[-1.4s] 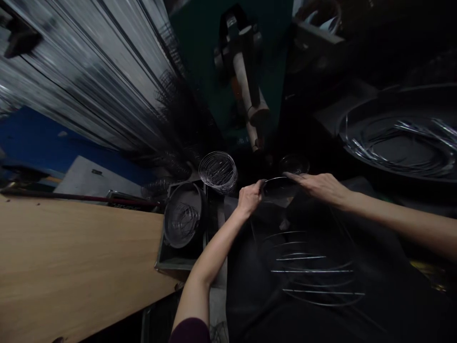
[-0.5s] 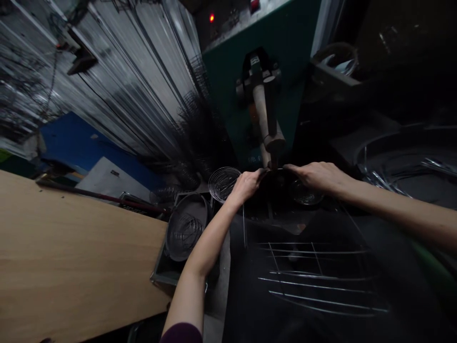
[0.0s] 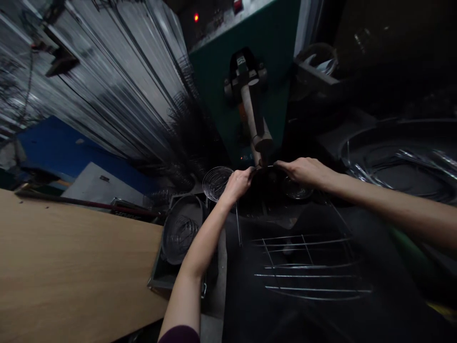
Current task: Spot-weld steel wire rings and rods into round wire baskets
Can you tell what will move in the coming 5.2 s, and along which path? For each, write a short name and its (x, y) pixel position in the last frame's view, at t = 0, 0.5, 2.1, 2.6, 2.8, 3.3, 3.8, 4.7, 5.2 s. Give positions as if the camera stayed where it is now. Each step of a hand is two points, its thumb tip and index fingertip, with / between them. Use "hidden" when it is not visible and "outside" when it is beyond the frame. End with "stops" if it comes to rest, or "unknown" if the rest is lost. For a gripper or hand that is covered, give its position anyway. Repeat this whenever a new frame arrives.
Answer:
curved steel wire basket frame: (300, 246) (297, 242) (282, 204) (262, 192) (257, 193) (257, 192) (253, 188) (252, 189) (248, 192)
left hand: (254, 173)/(255, 172) (252, 173)/(252, 175) (241, 200)/(244, 205) (233, 192)/(238, 195) (229, 194)/(234, 195) (227, 192)/(233, 199) (224, 188)/(230, 192) (222, 185)/(229, 191) (222, 191)/(228, 193)

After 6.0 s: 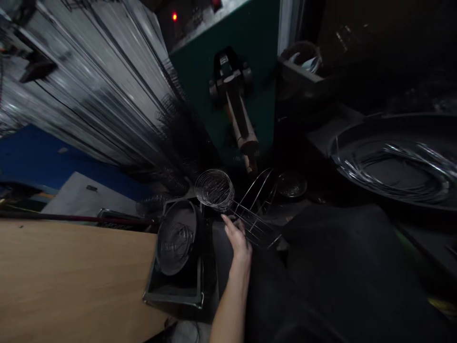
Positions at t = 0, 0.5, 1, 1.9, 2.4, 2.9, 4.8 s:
curved steel wire basket frame: (253, 213) (252, 210) (250, 207) (260, 211) (248, 207) (245, 198) (240, 193)
short steel wire piece: hidden hidden hidden hidden hidden (317, 195) (258, 175)

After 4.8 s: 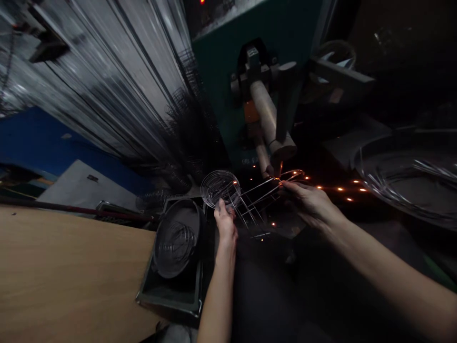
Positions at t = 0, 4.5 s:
curved steel wire basket frame: (257, 200) (347, 272)
left hand: (222, 197)/(225, 206) (368, 216)/(383, 224)
right hand: (282, 185)/(283, 184) (394, 167)/(353, 174)

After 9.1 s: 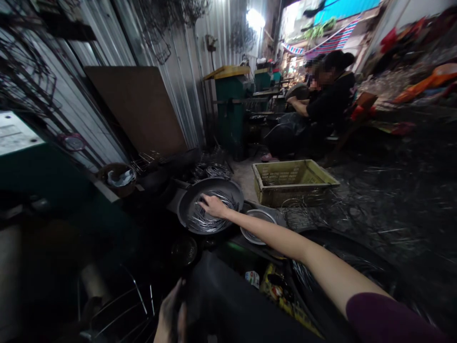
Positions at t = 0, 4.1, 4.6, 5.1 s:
curved steel wire basket frame: (123, 307) (146, 323) (167, 340) outside
right hand: (199, 204)/(199, 203) (157, 314)/(166, 288) (151, 332)/(142, 322) (156, 310)/(148, 307)

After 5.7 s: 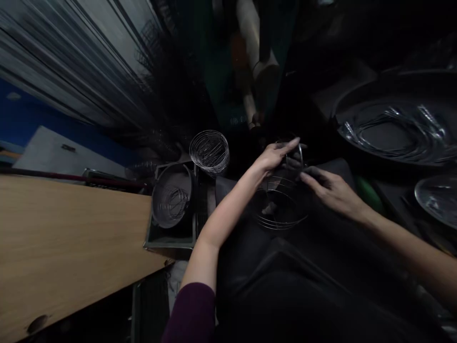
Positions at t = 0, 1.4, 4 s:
curved steel wire basket frame: (283, 192) (272, 190) (258, 138)
left hand: (299, 138)/(302, 148) (265, 147)/(276, 142) (255, 141)/(238, 122)
right hand: (296, 177)/(293, 180) (283, 196)/(278, 200) unknown

